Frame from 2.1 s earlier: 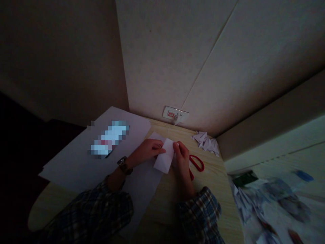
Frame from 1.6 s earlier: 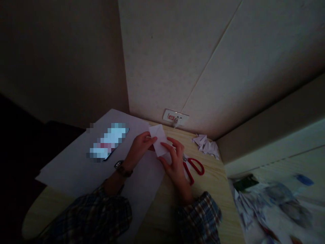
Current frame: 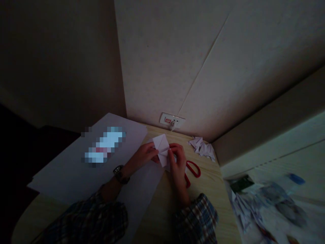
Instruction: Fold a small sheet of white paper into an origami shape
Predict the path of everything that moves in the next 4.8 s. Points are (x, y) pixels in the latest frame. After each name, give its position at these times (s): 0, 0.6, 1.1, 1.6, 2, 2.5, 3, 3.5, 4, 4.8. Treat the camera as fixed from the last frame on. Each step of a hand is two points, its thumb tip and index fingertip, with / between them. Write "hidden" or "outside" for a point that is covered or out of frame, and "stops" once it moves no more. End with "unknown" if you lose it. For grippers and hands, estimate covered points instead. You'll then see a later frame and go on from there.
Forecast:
left hand: (162, 152)/(164, 149) (165, 152)/(165, 150) (166, 153)/(165, 152) (167, 153)/(165, 153) (166, 151)/(163, 153) (164, 152)/(162, 152) (163, 153)/(159, 155) (163, 153)/(162, 152) (163, 153)/(160, 154) (164, 151)/(162, 151)
right hand: (171, 150)/(168, 155) (172, 150)/(170, 153) (171, 150)/(170, 153) (171, 151)/(172, 151) (169, 151)/(172, 149) (168, 151)/(170, 149) (167, 151)/(168, 151) (169, 150)/(169, 152) stops

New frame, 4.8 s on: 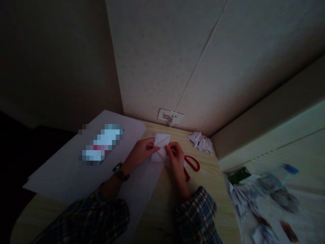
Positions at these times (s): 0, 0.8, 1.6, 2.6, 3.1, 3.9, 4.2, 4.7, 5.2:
right hand: (167, 146)/(168, 150) (166, 147)/(168, 150) (164, 147)/(166, 151) (162, 148)/(164, 149) (161, 149)/(162, 148) (162, 149)/(163, 148) (161, 149)/(162, 146) (164, 148)/(165, 150) (163, 148)/(165, 150)

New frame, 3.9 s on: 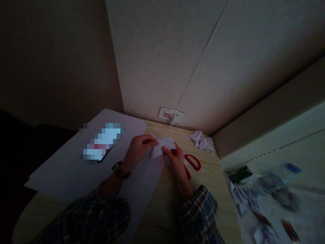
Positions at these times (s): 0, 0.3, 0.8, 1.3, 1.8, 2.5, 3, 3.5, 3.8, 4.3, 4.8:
left hand: (160, 142)/(158, 144) (160, 141)/(158, 144) (160, 143)/(159, 145) (161, 144)/(159, 147) (161, 145)/(160, 147) (161, 146)/(160, 147) (159, 146)/(159, 148) (159, 145)/(160, 147) (159, 147)/(159, 149) (160, 145)/(159, 148) (161, 147)/(160, 137)

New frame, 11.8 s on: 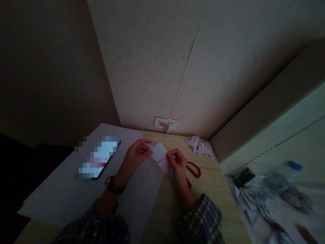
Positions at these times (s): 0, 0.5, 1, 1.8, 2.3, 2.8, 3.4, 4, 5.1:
small folded white paper: (160, 157) (158, 155) (156, 152) (156, 151) (155, 149) (154, 149) (161, 148) stops
left hand: (155, 151)/(151, 144) (159, 158)/(154, 145) (158, 157)/(152, 145) (157, 153)/(151, 144) (157, 151)/(150, 144) (155, 151)/(145, 138) (158, 153)/(160, 147) (160, 153)/(162, 153) (158, 151)/(162, 148)
right hand: (167, 154)/(169, 159) (165, 154)/(168, 159) (162, 154)/(163, 158) (159, 157)/(161, 160) (158, 157)/(160, 158) (159, 156)/(161, 156) (162, 155)/(163, 156) (160, 157)/(157, 156) (166, 154)/(166, 160)

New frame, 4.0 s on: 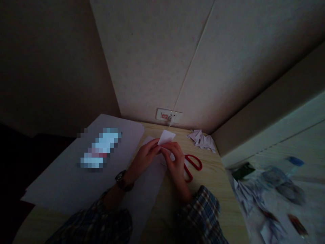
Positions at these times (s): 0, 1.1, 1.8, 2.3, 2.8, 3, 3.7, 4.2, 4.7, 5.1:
small folded white paper: (166, 140) (165, 141) (162, 144) (162, 147) (160, 152) (159, 154) (157, 152) (160, 150) stops
left hand: (163, 145)/(165, 145) (161, 144)/(164, 140) (159, 143)/(157, 144) (160, 145)/(155, 146) (160, 146)/(160, 148) (160, 145)/(159, 148) (158, 143)/(156, 145) (158, 142)/(156, 143) (162, 150)/(160, 147) (163, 151)/(160, 147)
right hand: (162, 149)/(159, 148) (168, 147)/(169, 153) (164, 149)/(164, 157) (162, 148)/(166, 144) (168, 148)/(167, 148) (167, 150)/(164, 150) (167, 154)/(158, 150) (161, 149)/(164, 146) (163, 149)/(167, 144) (163, 149)/(169, 143)

